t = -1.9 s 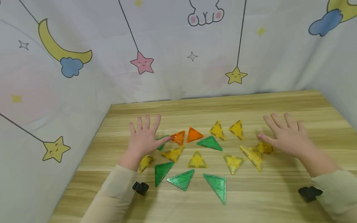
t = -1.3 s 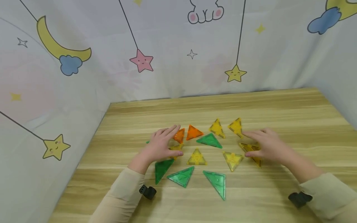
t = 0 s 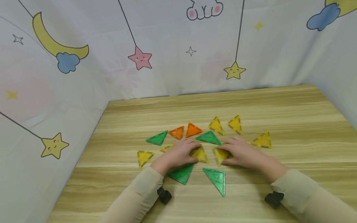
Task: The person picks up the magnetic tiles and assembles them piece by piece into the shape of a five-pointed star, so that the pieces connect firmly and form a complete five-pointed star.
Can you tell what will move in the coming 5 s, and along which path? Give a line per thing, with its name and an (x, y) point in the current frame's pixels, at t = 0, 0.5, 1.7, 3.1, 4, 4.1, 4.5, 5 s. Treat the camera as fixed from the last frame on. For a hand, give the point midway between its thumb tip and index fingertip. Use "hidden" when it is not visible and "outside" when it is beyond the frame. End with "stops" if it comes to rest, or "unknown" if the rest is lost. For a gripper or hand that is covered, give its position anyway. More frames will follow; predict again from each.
small yellow triangle tile: (200, 155) (204, 154) (201, 152) (219, 162) (226, 165) (225, 166) (224, 169) (223, 169)
small yellow triangle tile: (221, 155) (213, 155) (212, 154) (231, 168) (237, 172) (237, 172) (236, 175) (235, 176)
green triangle tile: (217, 179) (217, 179) (217, 179) (218, 181) (212, 154) stops
left hand: (197, 152) (197, 152) (197, 151) (204, 164) (198, 159) (197, 158) (192, 155) (174, 153)
right hand: (216, 154) (210, 153) (208, 151) (220, 153) (227, 156) (227, 157) (225, 160) (225, 160)

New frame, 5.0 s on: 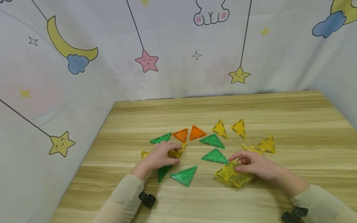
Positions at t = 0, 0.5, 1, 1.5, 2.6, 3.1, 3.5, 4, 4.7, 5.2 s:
small yellow triangle tile: (226, 172) (227, 173) (226, 173) (227, 173) (226, 173) (226, 172) (223, 170) (219, 170) (216, 165) (215, 165)
small yellow triangle tile: (239, 179) (239, 180) (239, 180) (239, 180) (239, 180) (238, 179) (234, 177) (229, 177) (225, 176) (225, 177)
small yellow triangle tile: (145, 155) (145, 155) (148, 157) (147, 158) (147, 160) (149, 160) (161, 157) (179, 160) (196, 163) (204, 165)
left hand: (178, 154) (159, 153) (147, 156) (147, 158) (147, 157) (150, 152) (161, 149) (178, 150) (193, 155) (197, 158)
right hand: (229, 163) (229, 164) (228, 164) (229, 164) (228, 164) (228, 163) (224, 162) (220, 161) stops

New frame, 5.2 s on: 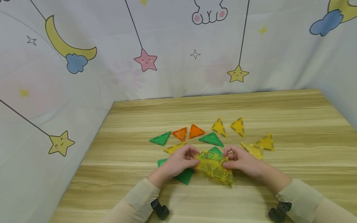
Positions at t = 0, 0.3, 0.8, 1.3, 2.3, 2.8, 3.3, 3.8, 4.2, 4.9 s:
small yellow triangle tile: (214, 163) (215, 165) (219, 166) (224, 170) (225, 173) stops
small yellow triangle tile: (224, 175) (226, 176) (231, 178) (237, 181) stops
small yellow triangle tile: (203, 164) (204, 166) (207, 171) (212, 175) stops
left hand: (196, 157) (197, 159) (202, 162) (206, 167) (195, 168) (184, 160) (186, 162) stops
right hand: (220, 160) (220, 160) (224, 162) (229, 165) (231, 160) (255, 138) (259, 143) (262, 146) (261, 144) (257, 144)

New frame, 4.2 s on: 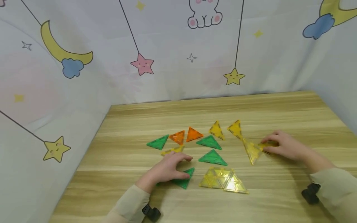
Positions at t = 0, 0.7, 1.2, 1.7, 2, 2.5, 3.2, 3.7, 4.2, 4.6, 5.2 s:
small yellow triangle tile: (235, 185) (235, 185) (235, 185) (235, 185) (235, 185) (235, 185) (235, 185) (235, 185) (235, 185) (235, 185) (233, 177)
large yellow triangle tile: (267, 146) (266, 147) (265, 149) (264, 151) (262, 150) (263, 152) (272, 151) (272, 159) (269, 173) (268, 194) (244, 192)
large yellow triangle tile: (252, 151) (250, 156) (250, 157) (246, 154) (245, 148) (242, 148) stops
left hand: (188, 166) (185, 165) (184, 164) (183, 163) (182, 163) (182, 163) (183, 164) (191, 169) (203, 178) stops
right hand: (258, 145) (254, 146) (251, 147) (250, 154) (250, 152) (251, 151) (264, 152) (266, 160) (261, 174) (261, 190) (241, 187)

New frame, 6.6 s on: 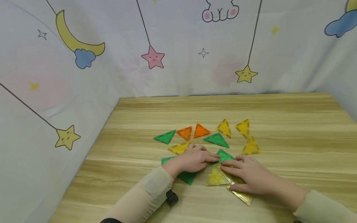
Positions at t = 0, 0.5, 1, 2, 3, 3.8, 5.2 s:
small yellow triangle tile: (226, 172) (226, 172) (224, 170) (225, 169) (217, 175) (223, 178) (223, 178)
small yellow triangle tile: (237, 180) (235, 182) (236, 177) (233, 178) (229, 184) (236, 189) (235, 188)
small yellow triangle tile: (216, 178) (216, 178) (214, 175) (216, 172) (206, 181) (211, 185) (210, 185)
large yellow triangle tile: (243, 196) (242, 195) (240, 192) (233, 193) (234, 201) (237, 205) (238, 205)
left hand: (211, 160) (209, 158) (211, 159) (215, 170) (203, 148) (198, 131) (199, 132)
right hand: (220, 176) (225, 178) (227, 172) (228, 157) (224, 176) (231, 195) (231, 194)

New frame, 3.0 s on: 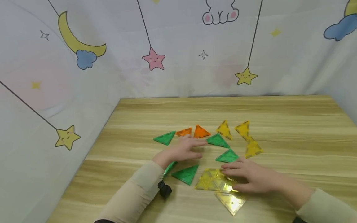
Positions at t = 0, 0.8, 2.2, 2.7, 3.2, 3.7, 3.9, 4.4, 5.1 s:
small yellow triangle tile: (216, 176) (222, 180) stops
small yellow triangle tile: (228, 186) (234, 190) stops
orange triangle tile: (201, 132) (200, 134) (201, 134) (206, 135) (202, 137) (202, 138) (201, 138) (196, 138) (195, 146)
left hand: (202, 149) (197, 132) (199, 133) (205, 136) (202, 138) (202, 139) (201, 138) (196, 138) (194, 142)
right hand: (222, 178) (229, 196) (230, 196) (230, 196) (224, 179) (215, 148) (215, 147) (217, 146) (221, 168)

